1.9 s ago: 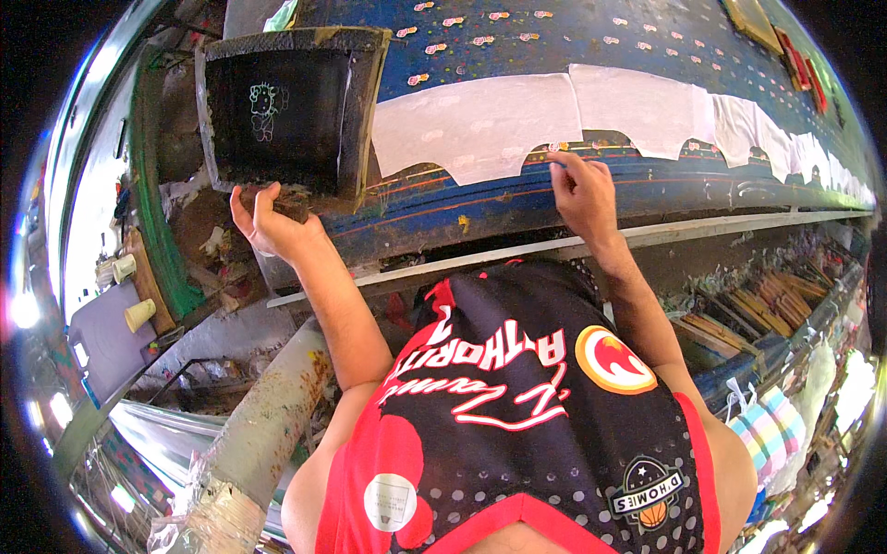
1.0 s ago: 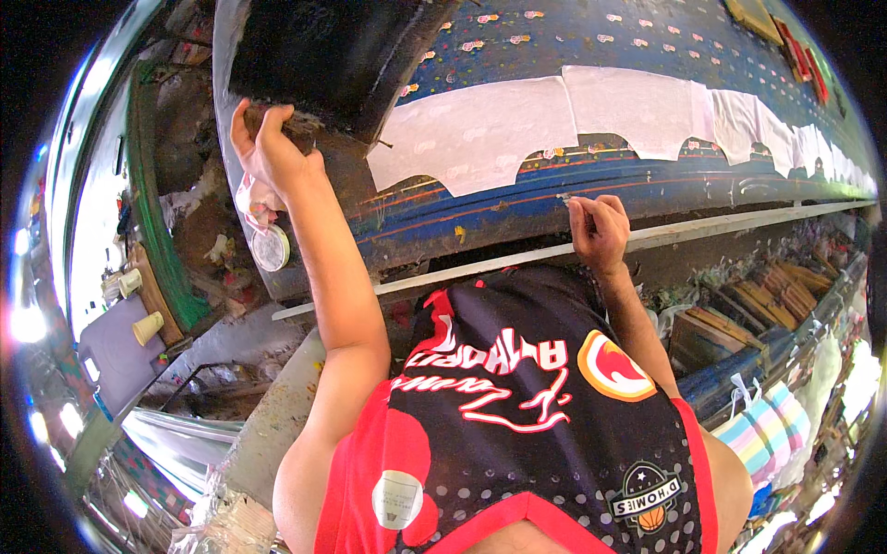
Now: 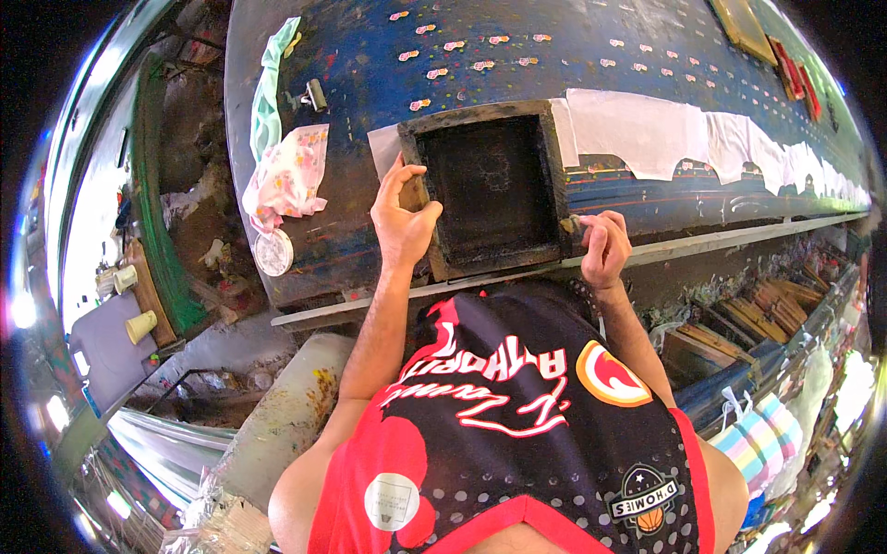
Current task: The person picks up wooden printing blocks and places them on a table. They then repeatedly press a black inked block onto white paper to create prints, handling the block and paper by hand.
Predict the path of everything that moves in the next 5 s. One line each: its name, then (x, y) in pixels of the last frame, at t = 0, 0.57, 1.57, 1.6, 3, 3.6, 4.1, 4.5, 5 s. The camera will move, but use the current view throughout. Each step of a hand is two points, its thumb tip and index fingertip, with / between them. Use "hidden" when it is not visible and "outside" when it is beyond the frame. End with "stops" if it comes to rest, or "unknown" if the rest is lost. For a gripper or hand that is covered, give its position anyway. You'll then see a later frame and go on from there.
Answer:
black wooden printing screen frame: (485, 188) (485, 193) (486, 201) (487, 199) (430, 35) stops
white cut fabric sheet: (384, 145) (384, 145) (384, 145) (384, 145) (384, 145) (476, 149) stops
left hand: (431, 203)/(422, 169) (432, 199)/(422, 166) (426, 202)/(411, 164) (426, 201)/(409, 163) (361, 48)/(353, 51) (383, 135)/(372, 134) (384, 135)/(372, 129) (376, 138)/(367, 133) (380, 135)/(376, 132)
right hand: (595, 224)/(584, 218) (564, 199)/(562, 186) (501, 157)/(494, 156) (500, 156)/(494, 156) (586, 142)/(593, 135) (547, 105)/(553, 98) (555, 100)/(556, 89) (566, 106)/(557, 106) (555, 123)/(549, 103)

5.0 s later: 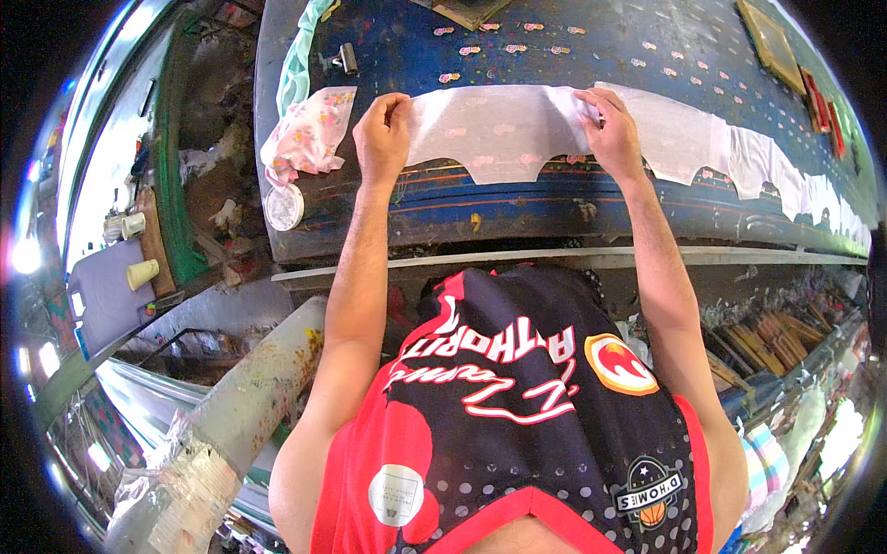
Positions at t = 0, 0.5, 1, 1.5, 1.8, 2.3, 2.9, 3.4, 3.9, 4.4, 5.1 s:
left hand: (407, 102)/(404, 99) (399, 103)/(395, 102) (402, 108)/(395, 109) (383, 116)/(380, 117) (397, 102)/(390, 103) (399, 106)/(393, 106) (394, 101)/(389, 103) (392, 114)/(370, 103) (562, 153)/(542, 105) (518, 157)/(480, 103) (487, 127)/(452, 83)
right hand: (582, 113)/(577, 92) (592, 128)/(590, 94) (600, 145)/(592, 101) (618, 154)/(615, 107) (601, 143)/(596, 100) (596, 138)/(589, 98) (593, 135)/(584, 95) (590, 138)/(585, 94) (593, 139)/(585, 93) (591, 138)/(586, 94) (665, 199)/(669, 196)

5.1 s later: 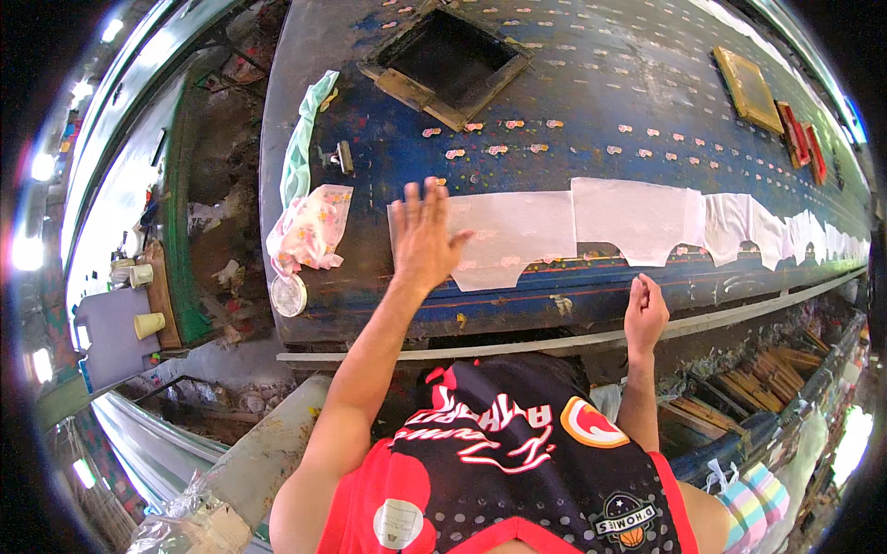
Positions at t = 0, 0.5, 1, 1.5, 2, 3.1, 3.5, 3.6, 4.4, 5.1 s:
black wooden printing screen frame: (445, 62) (444, 61) (447, 74) (532, 156) (390, 192) (298, 223) (388, 181) (379, 170) (477, 244) (478, 246)
left hand: (471, 228)/(437, 185) (414, 78)/(369, 70) (402, 103)/(377, 90) (444, 207)/(414, 170) (339, 270)/(302, 247) (256, 288)/(223, 277) (326, 226)/(293, 206) (317, 222)/(287, 205) (422, 247)/(402, 217) (423, 257)/(406, 228)
right hand: (639, 279)/(643, 275) (648, 282)/(643, 289) (654, 280)/(646, 288) (684, 208)/(637, 160) (439, 104)/(365, 126) (518, 287)/(504, 292) (588, 285)/(591, 293) (588, 287)/(592, 293) (599, 288)/(599, 293) (596, 288)/(598, 298)

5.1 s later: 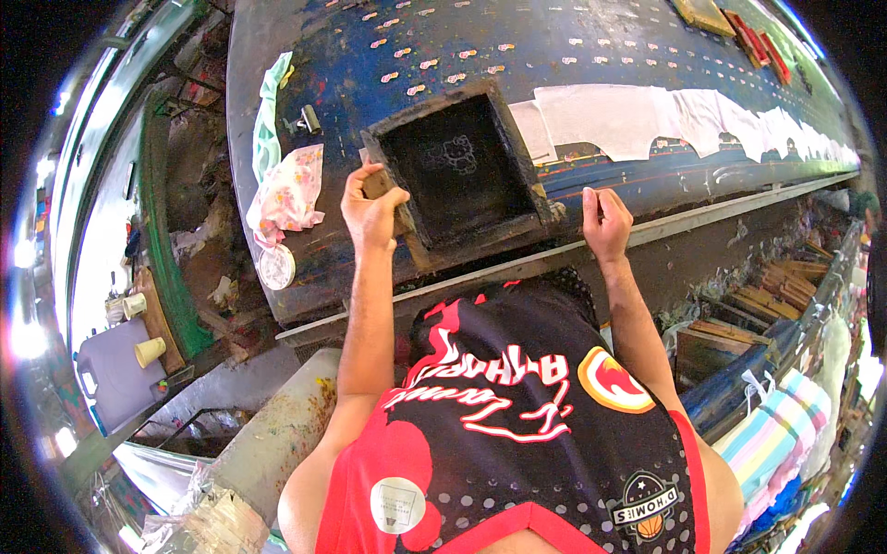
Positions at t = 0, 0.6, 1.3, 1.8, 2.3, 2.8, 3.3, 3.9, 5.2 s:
black wooden printing screen frame: (457, 173) (471, 185) (467, 187) (472, 189) stops
left hand: (403, 192)/(381, 169) (423, 200)/(401, 174) (423, 199)/(403, 174) (433, 182)/(432, 158) (414, 152)/(409, 141) (403, 174)/(398, 171) (399, 172)/(396, 168) (431, 162)/(456, 110) (449, 148)/(487, 168)
right hand: (586, 190)/(590, 201) (585, 189)/(590, 202) (507, 184)/(503, 162) (505, 162)/(491, 132) (508, 161)/(497, 132) (495, 179)/(483, 156) (496, 180)/(487, 155) (496, 184)/(481, 156) (489, 182)/(478, 155)

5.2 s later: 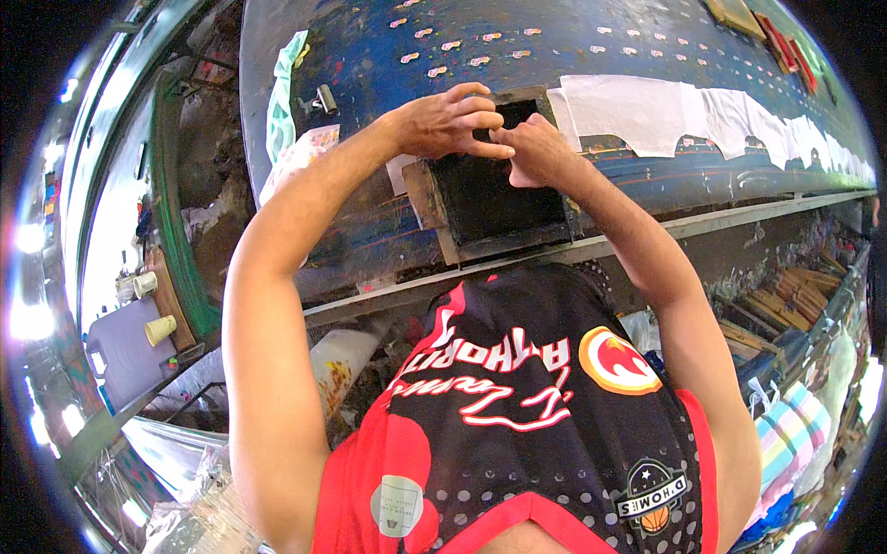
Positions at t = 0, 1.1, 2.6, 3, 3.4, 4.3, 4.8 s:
black wooden printing screen frame: (492, 180) (495, 172) (426, 48) (396, 73) (416, 124) (492, 171) (490, 174)
left hand: (471, 133)/(509, 156) (466, 123)/(460, 86) (369, 67)/(343, 65) (332, 101)/(303, 91) (356, 152)/(328, 134) (443, 184)/(422, 159) (444, 183)/(423, 157)
right hand: (511, 168)/(500, 140) (514, 174)/(506, 144) (538, 206)/(527, 192) (529, 200)/(515, 185) (520, 208)/(516, 182) (531, 201)/(528, 191) (529, 191)/(515, 180)

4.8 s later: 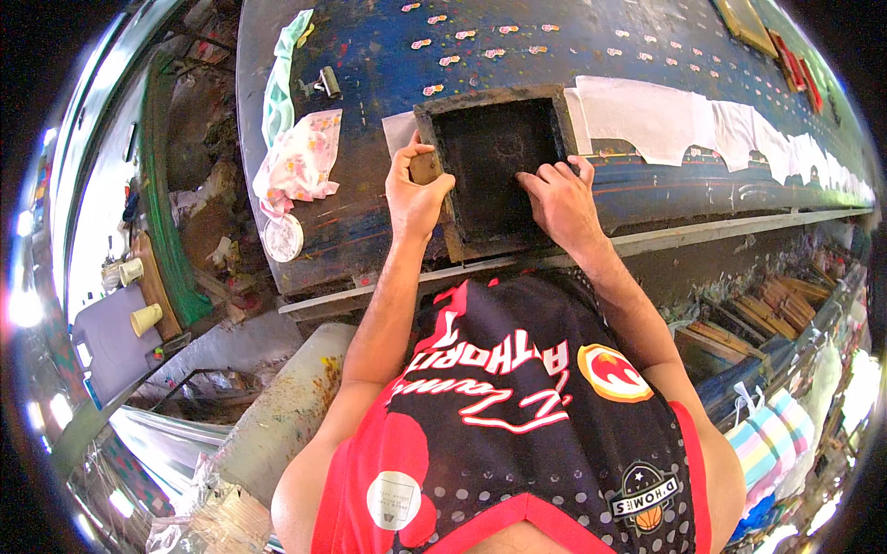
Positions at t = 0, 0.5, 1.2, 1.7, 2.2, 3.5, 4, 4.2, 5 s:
black wooden printing screen frame: (496, 169) (497, 169) (498, 168) (495, 164) (499, 164) (327, 108) (395, 123) (448, 143) (495, 166)
left hand: (449, 176)/(429, 148) (448, 176)/(429, 149) (446, 175)/(429, 151) (444, 170)/(424, 146) (446, 170)/(425, 144) (277, 176)/(246, 177) (325, 164)/(291, 148) (386, 163)/(358, 138) (445, 174)/(426, 151)
right hand: (536, 190)/(522, 177) (529, 188)/(521, 179) (521, 198)/(521, 181) (524, 198)/(517, 178) (564, 170)/(573, 166) (516, 217)/(518, 183) (539, 195)/(527, 165) (593, 185)/(595, 158) (530, 148)/(515, 135)

